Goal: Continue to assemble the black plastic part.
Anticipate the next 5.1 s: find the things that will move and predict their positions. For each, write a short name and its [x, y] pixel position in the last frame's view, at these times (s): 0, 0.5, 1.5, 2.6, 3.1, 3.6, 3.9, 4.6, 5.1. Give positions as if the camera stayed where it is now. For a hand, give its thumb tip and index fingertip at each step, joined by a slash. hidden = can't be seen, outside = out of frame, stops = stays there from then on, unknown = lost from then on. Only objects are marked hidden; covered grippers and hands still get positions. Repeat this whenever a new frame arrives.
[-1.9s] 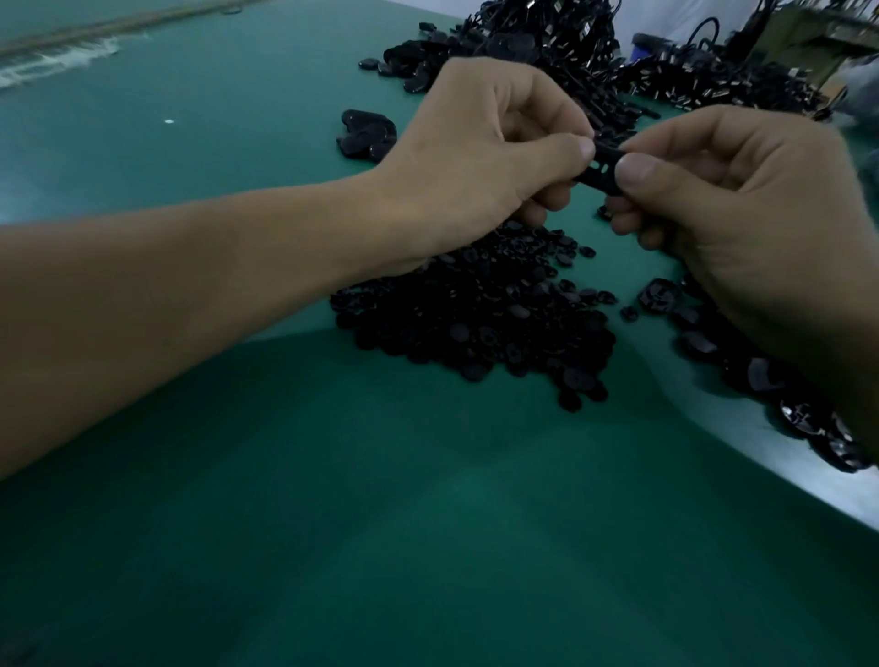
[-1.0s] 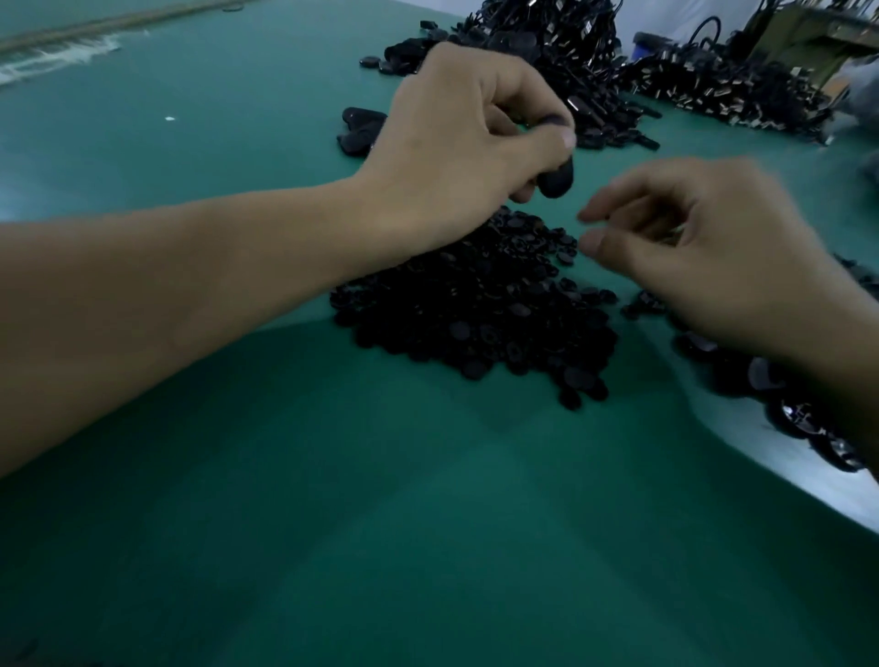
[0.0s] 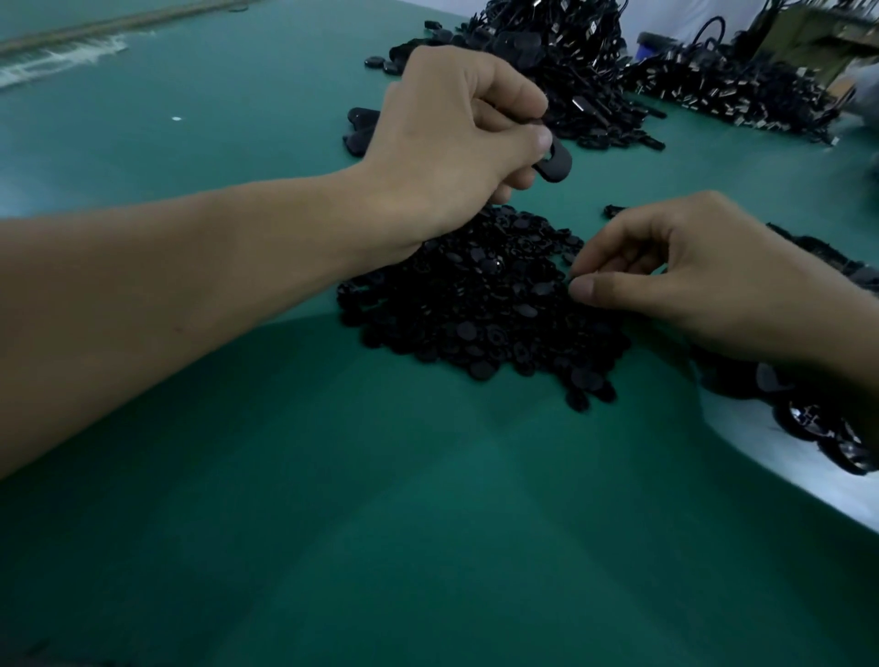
black oval plastic shell: [547, 153] [555, 155] [553, 163] [578, 170] [611, 170] [610, 155] [608, 147] [581, 138] [605, 161]
small black plastic button: [571, 278] [594, 229] [610, 220] [616, 168] [618, 159] hidden hidden hidden hidden
left hand: [535, 138]/[533, 122] [537, 147]/[537, 136] [538, 156]/[536, 146] [559, 167]/[555, 159] [588, 179]/[586, 167] [598, 174]/[600, 154] [592, 169]/[601, 142] [585, 152]/[583, 128] [595, 178]/[589, 144]
right hand: [566, 290]/[572, 286] [582, 221]/[597, 226] [586, 238]/[594, 212] [612, 168]/[622, 156] [622, 151]/[629, 145] [612, 166]/[625, 158] [616, 156]/[629, 146] [612, 160]/[600, 121] [622, 164]/[624, 154]

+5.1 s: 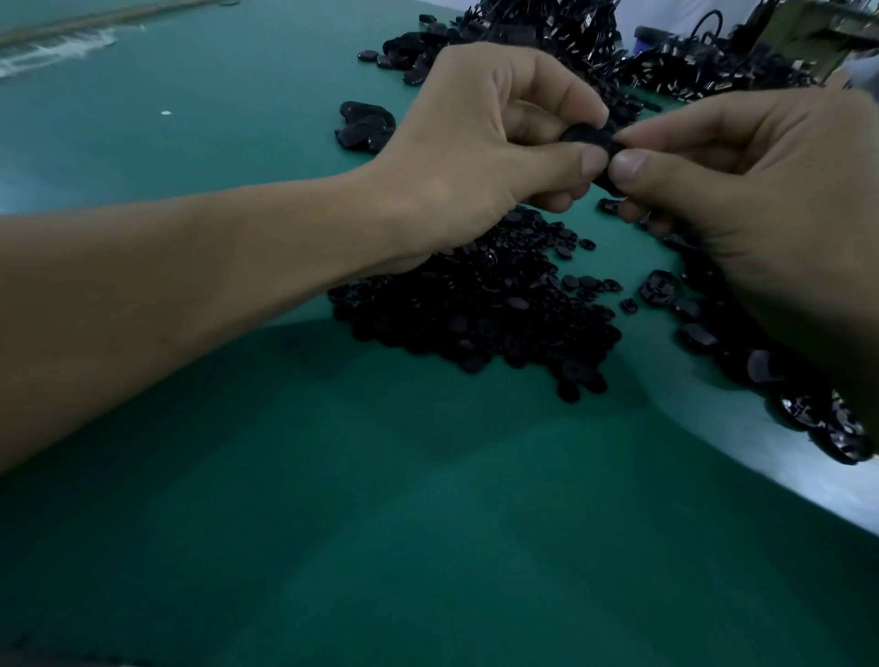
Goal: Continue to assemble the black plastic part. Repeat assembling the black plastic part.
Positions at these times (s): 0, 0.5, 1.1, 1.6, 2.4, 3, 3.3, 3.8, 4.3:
black oval plastic shell: [596, 151] [592, 162] [544, 131] [385, 115] hidden hidden hidden hidden hidden
black oval plastic shell: hidden hidden hidden [664, 233] [665, 236] [593, 183] [596, 161] [558, 170] [543, 150]
left hand: [586, 169]/[580, 134] [581, 180]/[579, 151] [522, 134]/[524, 103] [404, 108]/[388, 93] [454, 97]/[460, 109] [573, 160]/[570, 145] [573, 150]/[568, 141] [583, 155]/[572, 129] [555, 119]/[544, 114]
right hand: [613, 154]/[615, 144] [603, 171]/[612, 170] [612, 167]/[601, 136] [656, 240]/[647, 232] [651, 239]/[657, 237] [596, 188]/[591, 137] [603, 163]/[608, 157] [600, 174]/[607, 119] [548, 262]/[539, 265]

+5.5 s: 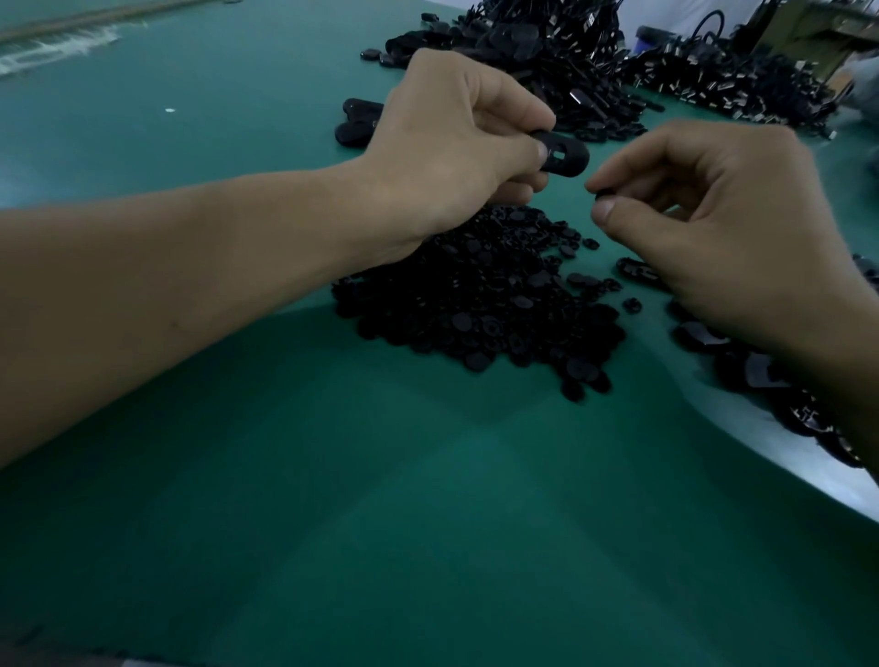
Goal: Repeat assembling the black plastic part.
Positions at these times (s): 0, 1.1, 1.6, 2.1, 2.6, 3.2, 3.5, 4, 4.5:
black oval plastic shell: [556, 153] [560, 165] [560, 166] [590, 179] [600, 167] [583, 153] [570, 158] [556, 159] [590, 156]
small black plastic button: [603, 194] [616, 172] [589, 188] hidden hidden hidden hidden hidden hidden
left hand: [531, 156]/[534, 136] [533, 167]/[539, 152] [535, 168]/[540, 150] [563, 175]/[573, 161] [575, 162]/[583, 148] [571, 160]/[588, 126] [577, 151]/[586, 131] [562, 167]/[568, 144] [577, 171]/[575, 140]
right hand: [593, 199]/[583, 189] [605, 176]/[593, 136] [593, 187]/[583, 170] [603, 165]/[605, 123] [611, 156]/[624, 140] [592, 163]/[643, 154] [586, 172]/[609, 167] [584, 177]/[589, 150] [603, 165]/[602, 150]

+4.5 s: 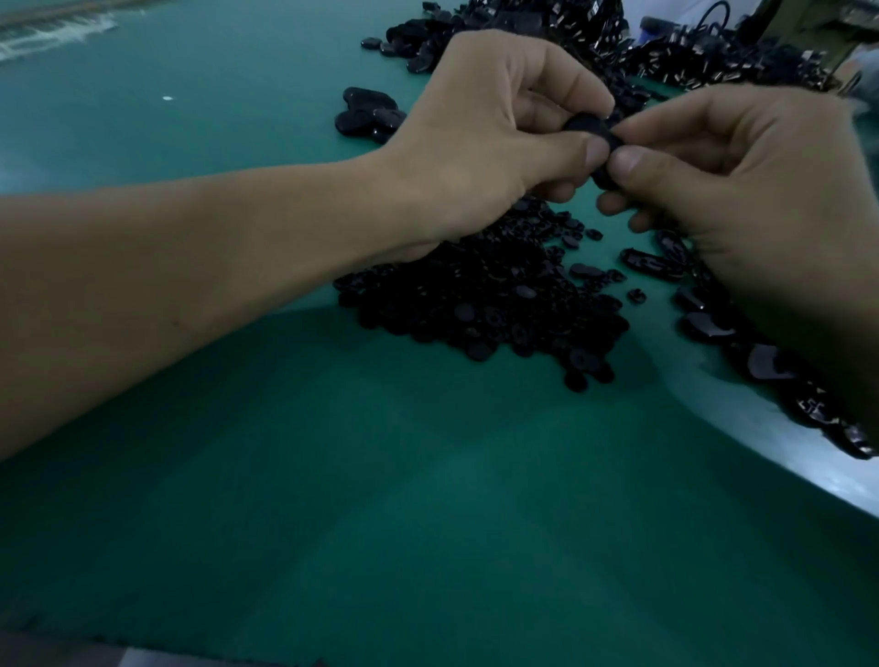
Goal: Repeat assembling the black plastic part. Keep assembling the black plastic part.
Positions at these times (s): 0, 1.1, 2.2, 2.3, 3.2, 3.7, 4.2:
black oval plastic shell: [597, 144] [594, 161] [399, 115] [396, 113] hidden hidden hidden
black oval plastic shell: hidden hidden hidden hidden [629, 158] [601, 150] [576, 133]
left hand: [584, 160]/[582, 128] [581, 175]/[577, 149] [397, 96]/[386, 80] [400, 105]/[387, 92] [553, 86]/[544, 98] [578, 128]/[577, 133] [554, 132]/[555, 114]
right hand: [610, 154]/[610, 138] [599, 178]/[612, 165] [655, 226]/[642, 238] [651, 226]/[645, 239] [633, 156]/[621, 104] [608, 141]/[620, 132] [588, 174]/[600, 137]

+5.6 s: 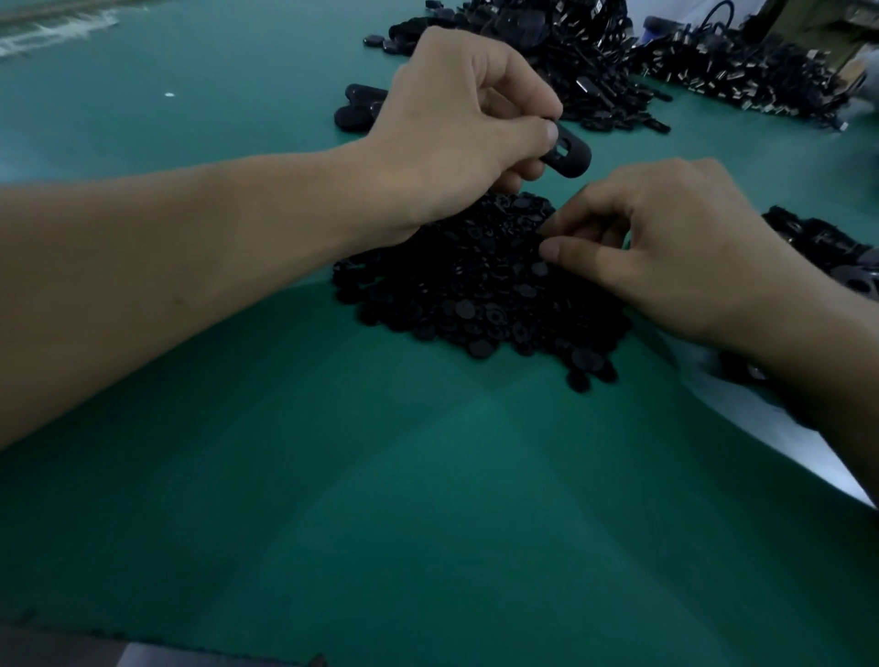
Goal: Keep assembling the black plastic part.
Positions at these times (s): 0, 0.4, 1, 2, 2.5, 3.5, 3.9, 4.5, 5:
black oval plastic shell: [562, 147] [560, 147] [557, 148] [560, 151] [591, 167] [608, 153] [610, 147] [573, 137] [598, 130]
small black plastic button: [544, 238] [562, 208] [574, 206] [587, 176] [593, 153] hidden hidden hidden hidden
left hand: [544, 133]/[544, 126] [544, 130]/[543, 128] [539, 134]/[539, 128] [543, 131]/[546, 124] [573, 147]/[571, 138] [596, 127]/[598, 117] [596, 131]/[597, 112] [579, 135]/[579, 113] [594, 154]/[588, 100]
right hand: [539, 242]/[535, 245] [568, 208]/[550, 221] [580, 200]/[590, 229] [596, 174]/[565, 159] [603, 151]/[592, 137] [617, 146]/[672, 126] [608, 148]/[678, 137] unknown

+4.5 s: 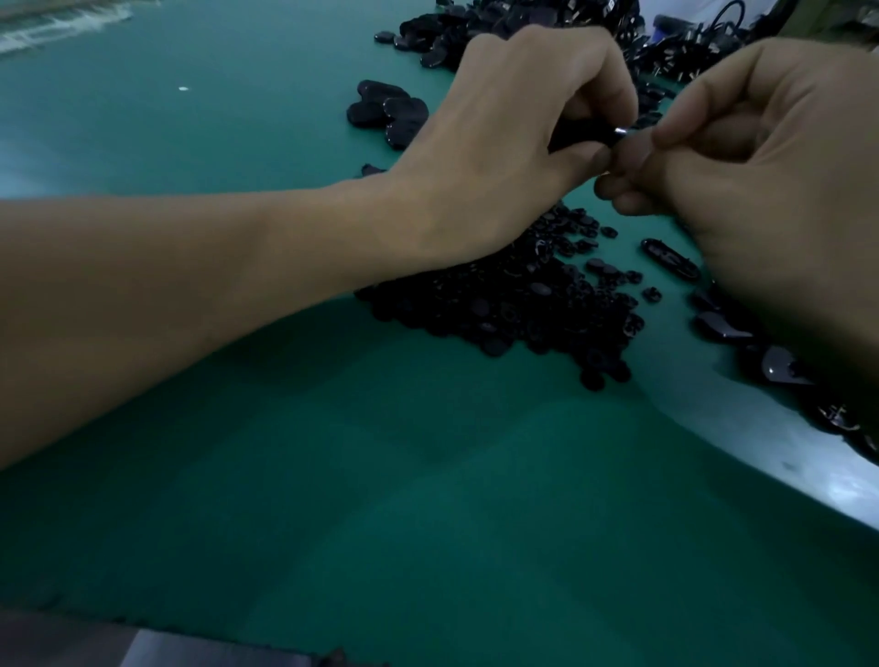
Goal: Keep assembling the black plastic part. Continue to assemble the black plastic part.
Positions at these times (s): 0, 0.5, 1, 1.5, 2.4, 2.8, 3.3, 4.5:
black oval plastic shell: [591, 133] [616, 127] [619, 140] [617, 151] [425, 99] [414, 114] hidden hidden
black oval plastic shell: hidden hidden hidden hidden hidden [704, 228] [683, 175] [634, 79]
left hand: [597, 132]/[597, 110] [612, 151]/[606, 97] [604, 157]/[604, 127] [601, 163]/[595, 131] [420, 88]/[416, 70] [420, 105]/[408, 95] [492, 78]/[493, 90] [622, 119]/[623, 114]

